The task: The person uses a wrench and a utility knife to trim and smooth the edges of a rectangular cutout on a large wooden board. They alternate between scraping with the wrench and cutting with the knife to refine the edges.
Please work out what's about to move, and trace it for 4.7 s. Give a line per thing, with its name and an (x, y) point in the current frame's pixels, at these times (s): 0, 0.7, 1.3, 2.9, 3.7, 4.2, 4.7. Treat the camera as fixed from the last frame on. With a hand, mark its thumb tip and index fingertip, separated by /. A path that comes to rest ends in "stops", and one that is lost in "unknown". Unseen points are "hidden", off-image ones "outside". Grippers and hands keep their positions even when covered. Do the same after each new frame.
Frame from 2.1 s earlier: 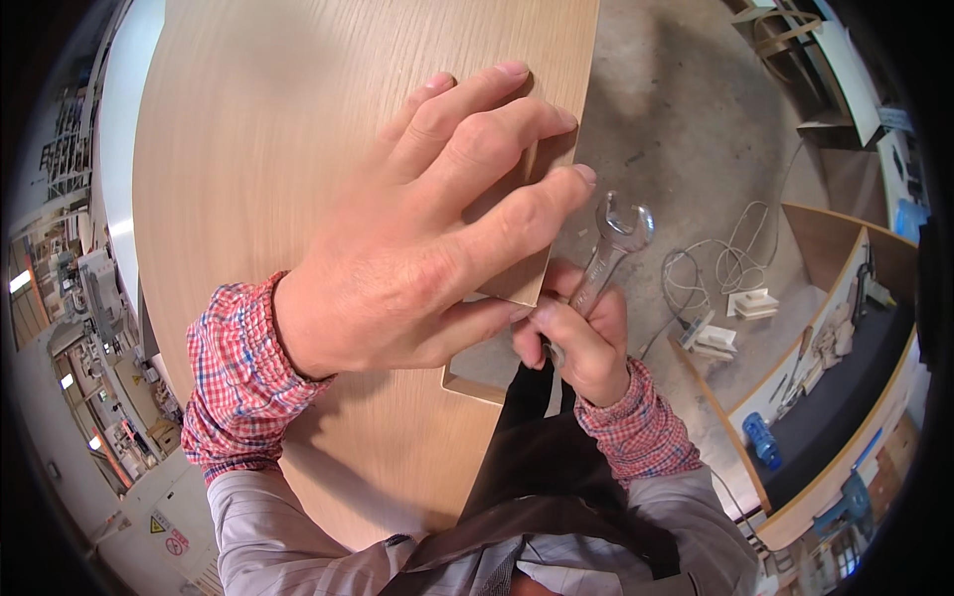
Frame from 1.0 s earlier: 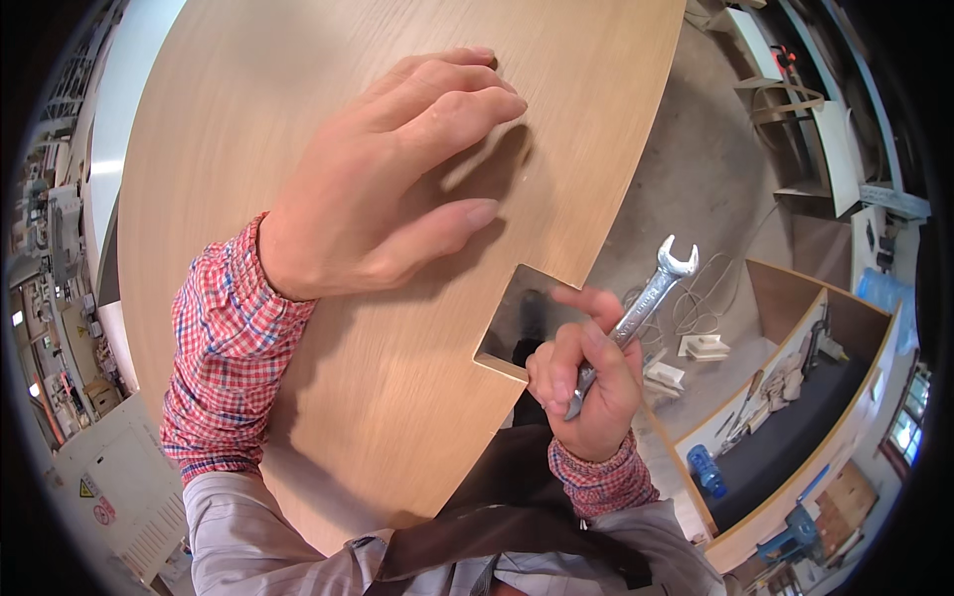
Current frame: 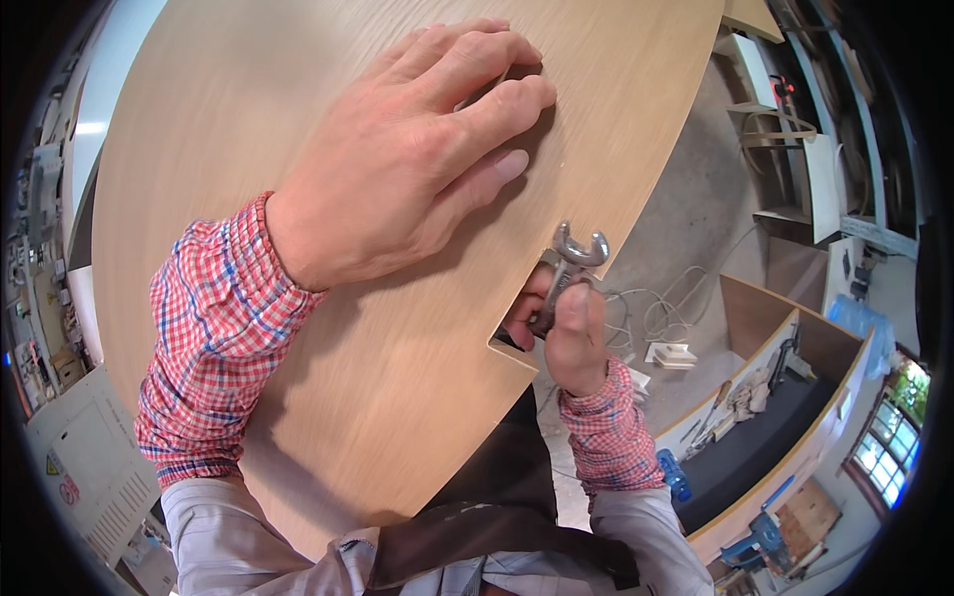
silver open-end wrench: (559, 288) (550, 281) (610, 375) (545, 311) (579, 271) (555, 290) (566, 317)
left hand: (510, 154)/(554, 92) (522, 147)/(552, 75) (384, 340)/(345, 224) (487, 418)/(461, 354) (514, 418)/(479, 355) (510, 411)/(478, 350) (526, 416)/(497, 356)
right hand: (567, 279)/(499, 287) (561, 258)/(495, 314) (624, 368)/(559, 375) (535, 332)/(541, 331) (554, 316)/(543, 314) (554, 307)/(525, 300) (556, 334)/(521, 314)

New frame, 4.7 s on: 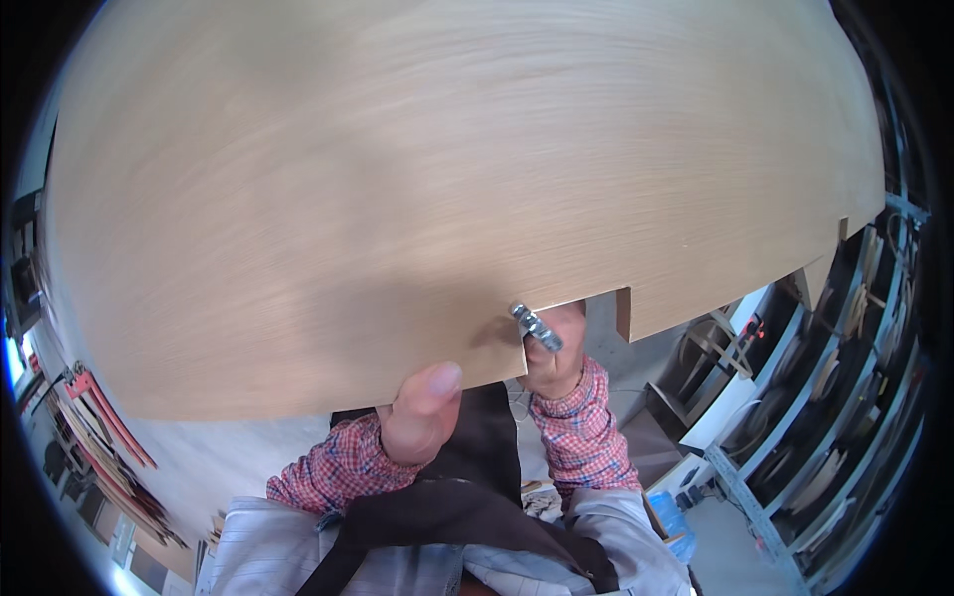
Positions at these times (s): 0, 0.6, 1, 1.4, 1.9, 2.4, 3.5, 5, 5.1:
silver open-end wrench: (537, 331) (557, 302) (538, 296) (541, 301) (535, 295) (543, 297) (549, 326) (547, 351) (531, 376)
left hand: (427, 386)/(439, 312) (455, 353)/(475, 327) (446, 340)/(478, 312) (449, 343)/(478, 276) (414, 340)/(455, 273) (427, 339)/(470, 270) (475, 370)/(502, 312) (470, 368)/(513, 289) (466, 366)/(514, 281)
right hand: (534, 338)/(486, 295) (546, 307)/(491, 307) (528, 306)/(525, 331) (525, 323)/(528, 332) (521, 320)/(510, 322) (529, 321)/(524, 327) (540, 341)/(496, 318) (542, 377)/(547, 397) (541, 395)/(548, 406)

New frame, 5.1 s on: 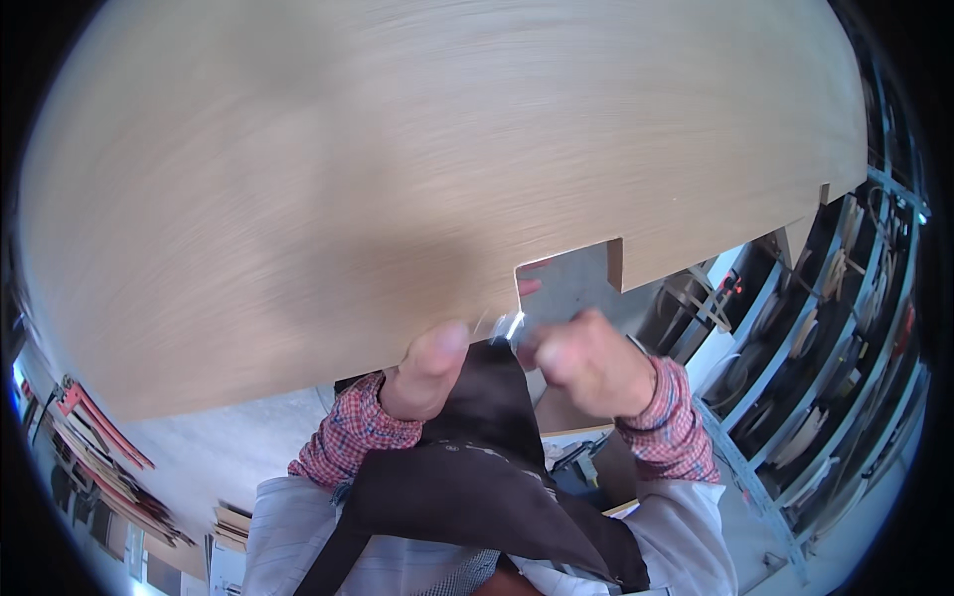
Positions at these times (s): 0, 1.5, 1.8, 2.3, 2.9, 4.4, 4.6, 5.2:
silver open-end wrench: (519, 337) (571, 264) (508, 287) (527, 282) (597, 270) (593, 263) (549, 268) (516, 229)
left hand: (455, 331)/(496, 240) (418, 339)/(431, 253) (420, 351)/(434, 252) (454, 340)/(462, 275) (450, 346)/(473, 271) (416, 334)/(434, 249) (413, 336)/(433, 249) (400, 526)/(455, 337)
right hand: (531, 356)/(537, 365) (582, 265)/(492, 290) (524, 296)/(478, 294) (521, 290)/(509, 307) (623, 269)/(516, 284) (627, 263)/(510, 283) (577, 275)/(474, 309) (512, 225)/(460, 256)

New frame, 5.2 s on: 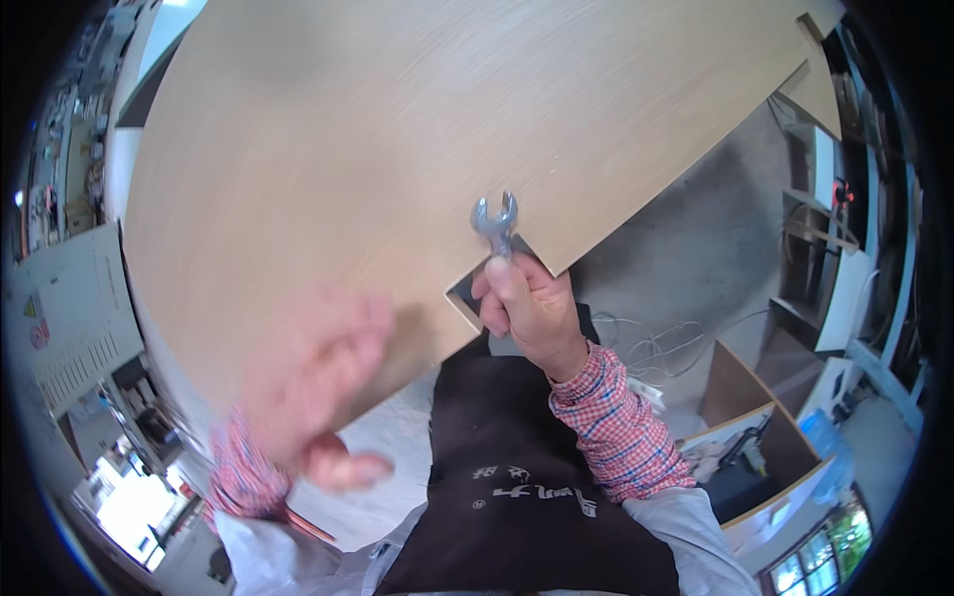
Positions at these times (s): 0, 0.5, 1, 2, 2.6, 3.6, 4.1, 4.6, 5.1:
silver open-end wrench: (502, 253) (492, 245) (520, 269) (574, 316) (571, 312) (597, 324) (533, 289) (551, 273) (511, 287)
left hand: (395, 474)/(389, 343) (528, 308)/(612, 233) (587, 279)/(581, 231) (529, 251)/(591, 133) (514, 244)/(566, 127) (417, 284)/(400, 171) (487, 234)/(506, 216) (470, 231)/(522, 193) (440, 214)/(459, 199)
right hand: (489, 254)/(473, 290) (495, 261)/(457, 275) (487, 280)/(466, 318) (534, 320)/(523, 280) (535, 308)/(534, 258) (568, 347)/(553, 323) (517, 303)/(518, 281) (549, 304)/(555, 297) (527, 319)/(534, 315)

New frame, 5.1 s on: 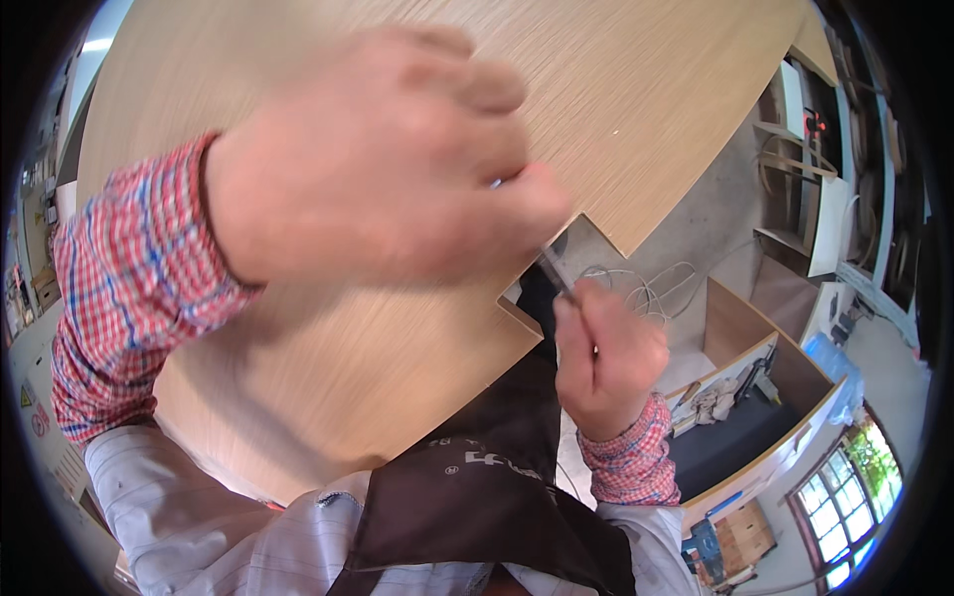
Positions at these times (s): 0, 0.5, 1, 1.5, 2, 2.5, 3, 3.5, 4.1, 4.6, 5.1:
silver open-end wrench: (552, 268) (541, 265) (517, 274) (513, 337) (533, 293) (520, 300) (560, 389) (690, 518) (751, 481) (498, 195) (248, 27)
blue-handled utility knife: hidden hidden hidden hidden hidden hidden (735, 519) (735, 519) (735, 519) (715, 527) (701, 532)
left hand: (455, 192)/(486, 169) (416, 238)/(445, 204) (419, 257)/(420, 223) (410, 355)/(411, 334) (344, 244)/(328, 143) (351, 230)/(292, 127) (332, 311)/(301, 215) (399, 145)/(356, 38) (711, 520)/(742, 426) (141, 58)/(142, 38) (225, 11)/(219, 7)
right hand: (562, 300)/(571, 295) (560, 306)/(574, 297) (552, 303)/(576, 310) (569, 326)/(592, 328) (544, 306)/(552, 301) (536, 324)/(563, 319) (582, 439)/(582, 435) (682, 525)/(677, 521) (717, 495)/(720, 477) (765, 492)/(775, 496) (706, 519)/(713, 519)

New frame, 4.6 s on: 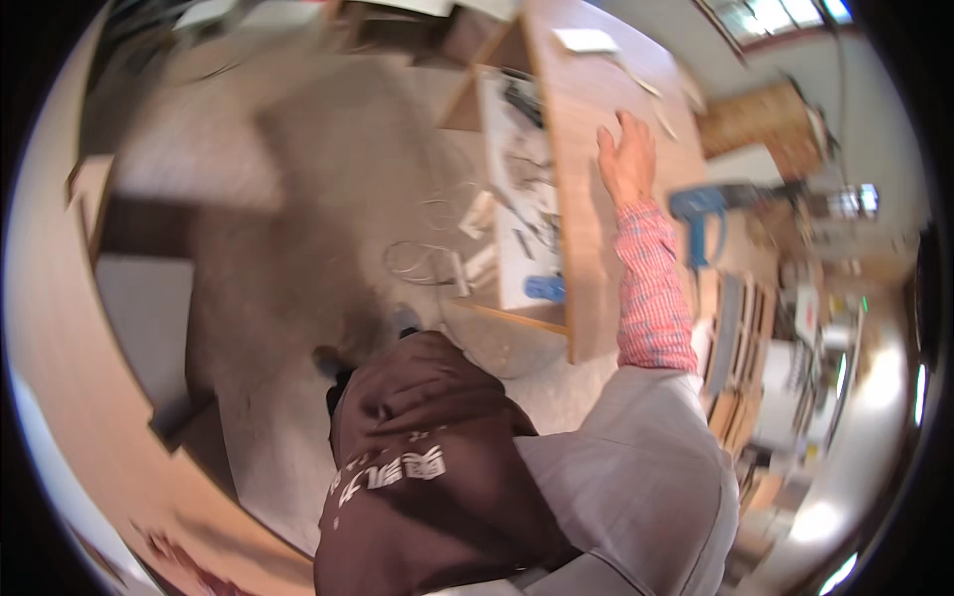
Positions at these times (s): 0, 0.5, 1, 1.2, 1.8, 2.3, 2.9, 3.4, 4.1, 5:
silver open-end wrench: (166, 426) (135, 460) (154, 505) stops
blue-handled utility knife: (681, 191) (701, 201) (398, 200) (208, 370) (171, 389) (204, 414) (201, 414) (196, 410) (202, 415) (176, 385)
left hand: (129, 506)/(122, 502) (125, 466)/(123, 468) (149, 459)/(123, 446) (152, 445)/(127, 419) (162, 422)/(150, 411) (182, 444)/(149, 417) (187, 440)/(147, 410) (177, 433)/(141, 406) (182, 440)/(144, 417) (167, 426)/(153, 411)
right hand: (602, 131)/(618, 113) (690, 190)/(696, 180) (418, 205)/(402, 178) (227, 356)/(204, 353) (201, 378)/(188, 376) (217, 415)/(210, 407) (213, 415)/(212, 408) (208, 412)/(206, 406) (212, 420)/(212, 410) (201, 372)/(184, 374)

